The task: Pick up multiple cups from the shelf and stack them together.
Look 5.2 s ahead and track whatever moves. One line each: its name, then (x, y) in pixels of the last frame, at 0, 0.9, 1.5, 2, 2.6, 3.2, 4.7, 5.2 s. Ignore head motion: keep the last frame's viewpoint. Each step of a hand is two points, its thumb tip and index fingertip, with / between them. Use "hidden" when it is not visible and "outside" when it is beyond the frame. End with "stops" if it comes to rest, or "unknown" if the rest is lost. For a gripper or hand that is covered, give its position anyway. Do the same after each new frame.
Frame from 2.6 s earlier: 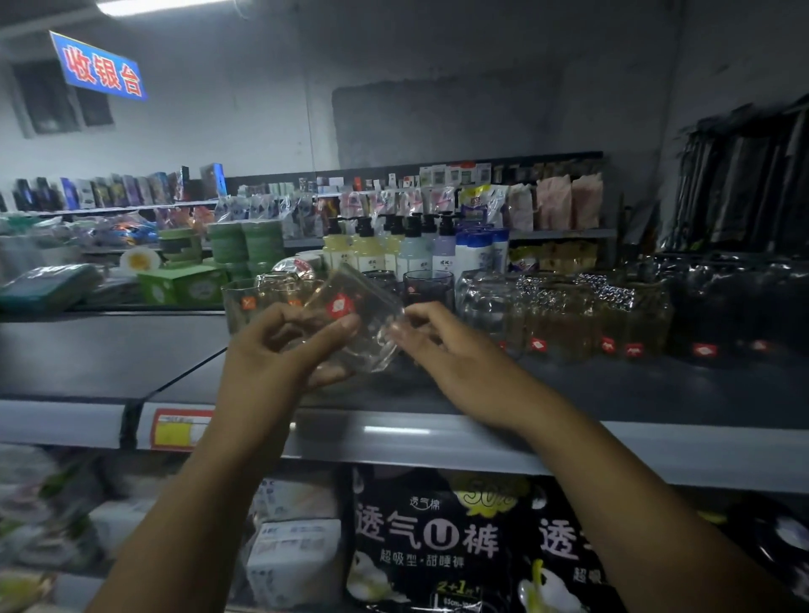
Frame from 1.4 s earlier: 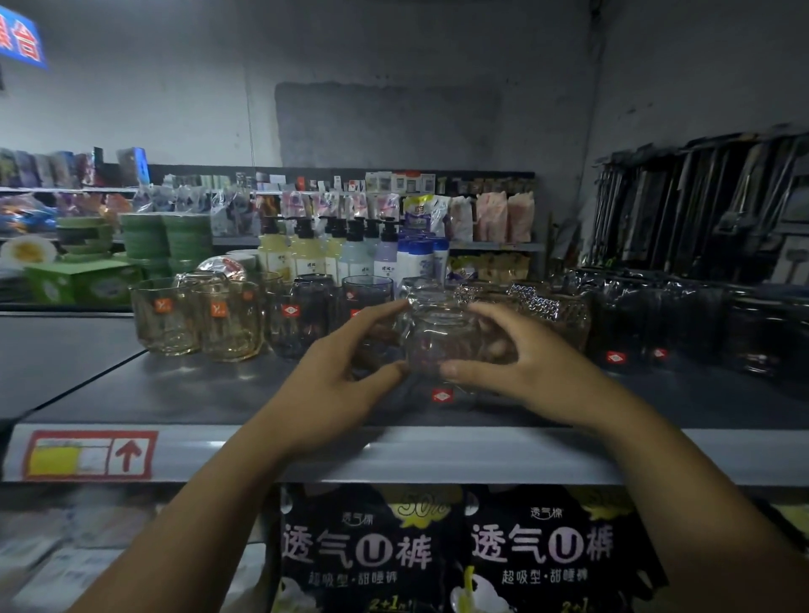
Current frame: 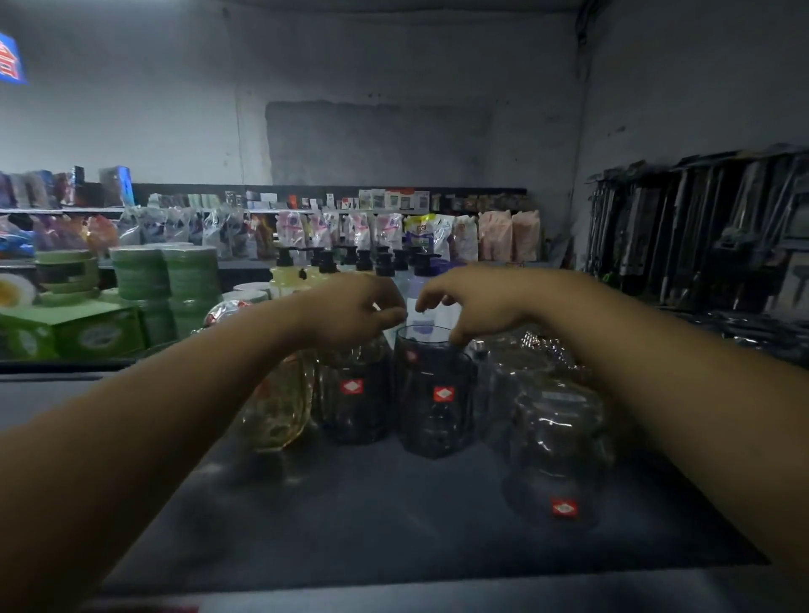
smoky gray glass cup: (423, 341) (424, 304) (410, 261) (426, 320) (417, 347) (411, 340) stops
smoky gray glass cup: (436, 396) (436, 396) (436, 396) (436, 396) (436, 396) (436, 396) (465, 342) (440, 391)
left hand: (405, 313)/(403, 309) (418, 323)/(437, 262) (423, 270)/(412, 262) (381, 338)/(384, 331) (384, 339)/(389, 330) (403, 301)/(397, 301) (380, 370)/(364, 346) (384, 395)/(358, 387)
right hand: (446, 344)/(414, 306) (435, 298)/(416, 221) (423, 259)/(410, 245) (411, 332)/(396, 291) (407, 357)/(398, 328) (425, 319)/(416, 303) (457, 341)/(441, 293) (429, 400)/(414, 339)

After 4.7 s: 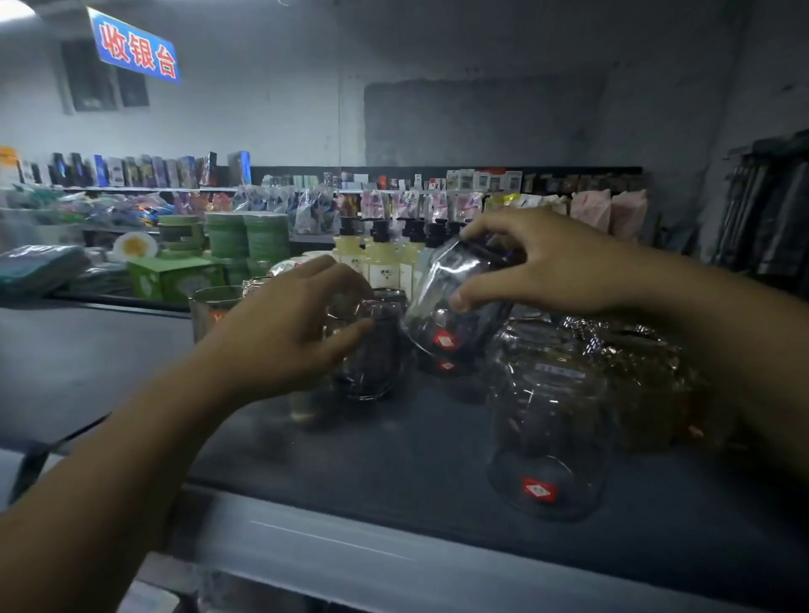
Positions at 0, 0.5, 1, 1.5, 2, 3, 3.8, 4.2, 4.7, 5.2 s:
smoky gray glass cup: (458, 301) (447, 358) (440, 359) (439, 368) stops
smoky gray glass cup: (370, 348) (370, 348) (370, 348) (365, 345) (303, 301) (361, 359) stops
left hand: (375, 323)/(369, 301) (377, 348)/(361, 341) (372, 351)/(366, 341) (351, 330)/(342, 338) (214, 298)/(250, 309) (269, 325)/(284, 312) (349, 368)/(350, 318) (349, 363)/(355, 317) (319, 345)/(329, 306) (334, 282)/(332, 258)
right hand: (448, 299)/(450, 251) (428, 362)/(431, 303) (428, 366)/(432, 298) (394, 338)/(406, 285) (224, 278)/(293, 259) (296, 367)/(342, 309) (407, 366)/(413, 322) (406, 358)/(412, 319) (387, 357)/(404, 319) (344, 265)/(343, 270)

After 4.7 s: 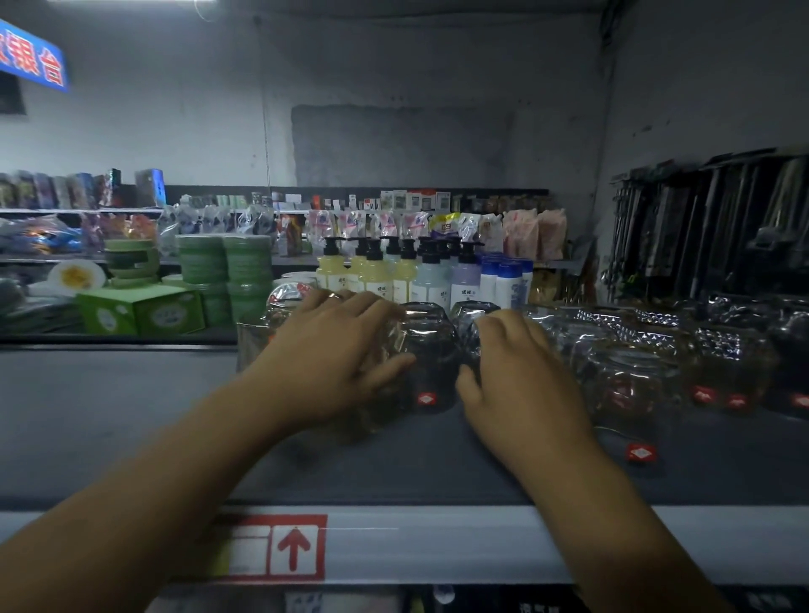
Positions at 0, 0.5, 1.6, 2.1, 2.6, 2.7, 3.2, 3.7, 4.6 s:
amber glass cup: hidden hidden (318, 250) (325, 312) (324, 318) (316, 313) stops
amber glass cup: (353, 362) (353, 362) (353, 362) (353, 362) (353, 362) (353, 362) (353, 362) (348, 368) (343, 334)
amber glass cup: (255, 343) (255, 343) (255, 343) (255, 343) (255, 343) (255, 343) (255, 343) (262, 348) (275, 358)
left hand: (410, 356)/(395, 321) (386, 298)/(365, 277) (307, 239)/(312, 262) (288, 303)/(300, 318) (286, 301)/(293, 320) (288, 301)/(294, 320) (291, 258)/(297, 254) (358, 358)/(350, 342) (227, 323)/(251, 354)
right hand: (468, 362)/(474, 326) (400, 282)/(391, 287) (339, 233)/(355, 237) (323, 317)/(355, 312) (313, 321)/(355, 316) (313, 312)/(358, 314) (340, 321)/(355, 310) (369, 392)/(369, 397) (301, 339)/(347, 281)

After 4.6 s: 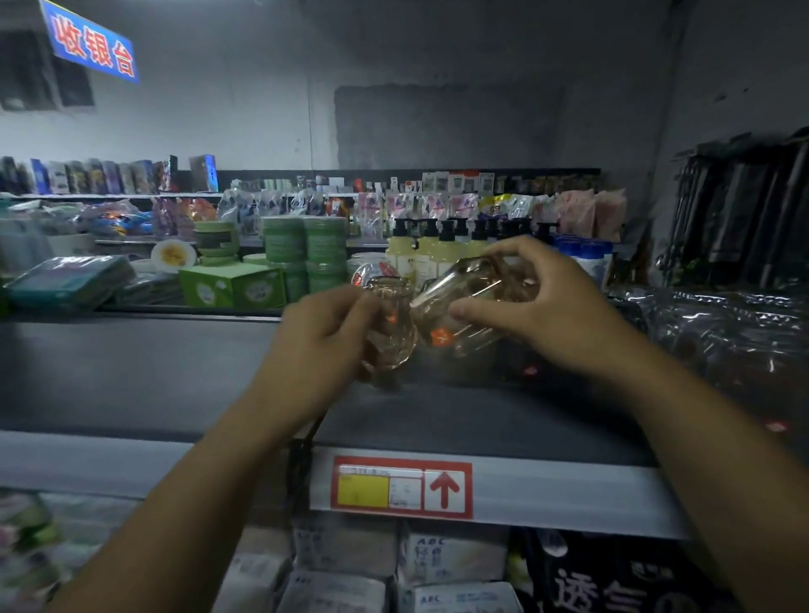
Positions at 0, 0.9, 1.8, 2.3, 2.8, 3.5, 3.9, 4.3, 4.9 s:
amber glass cup: (465, 307) (454, 334) (453, 341) stops
amber glass cup: (388, 329) (382, 328) (360, 274) (371, 342) (375, 347) (382, 337) stops
left hand: (370, 293)/(385, 322) (390, 323)/(365, 317) (320, 307)/(308, 321) (312, 345)/(302, 354) (378, 283)/(389, 269) (392, 297)/(403, 285) (389, 328)/(396, 286) (383, 268)/(392, 280) (372, 282)/(392, 279)
right hand: (447, 308)/(473, 257) (426, 342)/(432, 289) (334, 273)/(360, 253) (348, 339)/(361, 310) (436, 290)/(436, 276) (443, 279)/(455, 303) (441, 280)/(450, 302) (443, 280)/(454, 303) (440, 278)/(460, 305)

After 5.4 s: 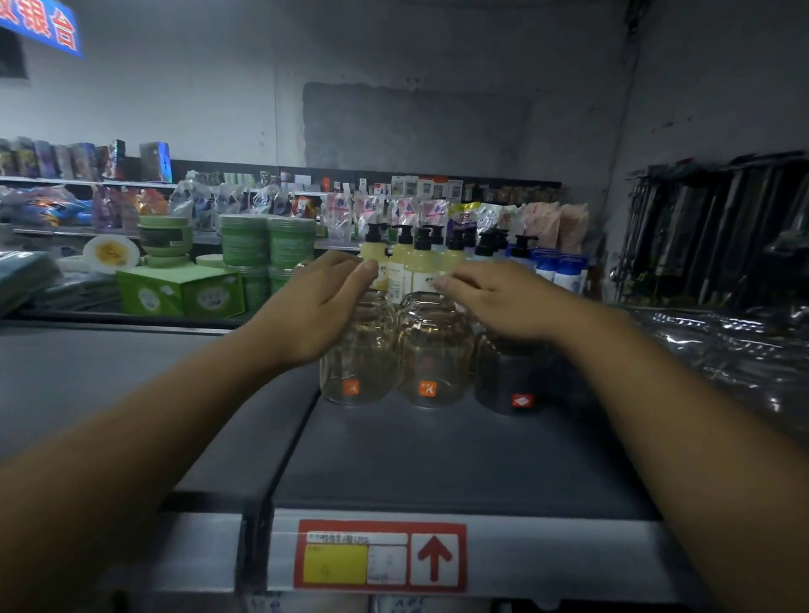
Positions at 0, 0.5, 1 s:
left hand: (374, 261)/(376, 290) (529, 304)/(498, 292) (513, 304)/(501, 311)
right hand: (433, 280)/(448, 307) (590, 311)/(562, 294) (578, 314)/(568, 317)

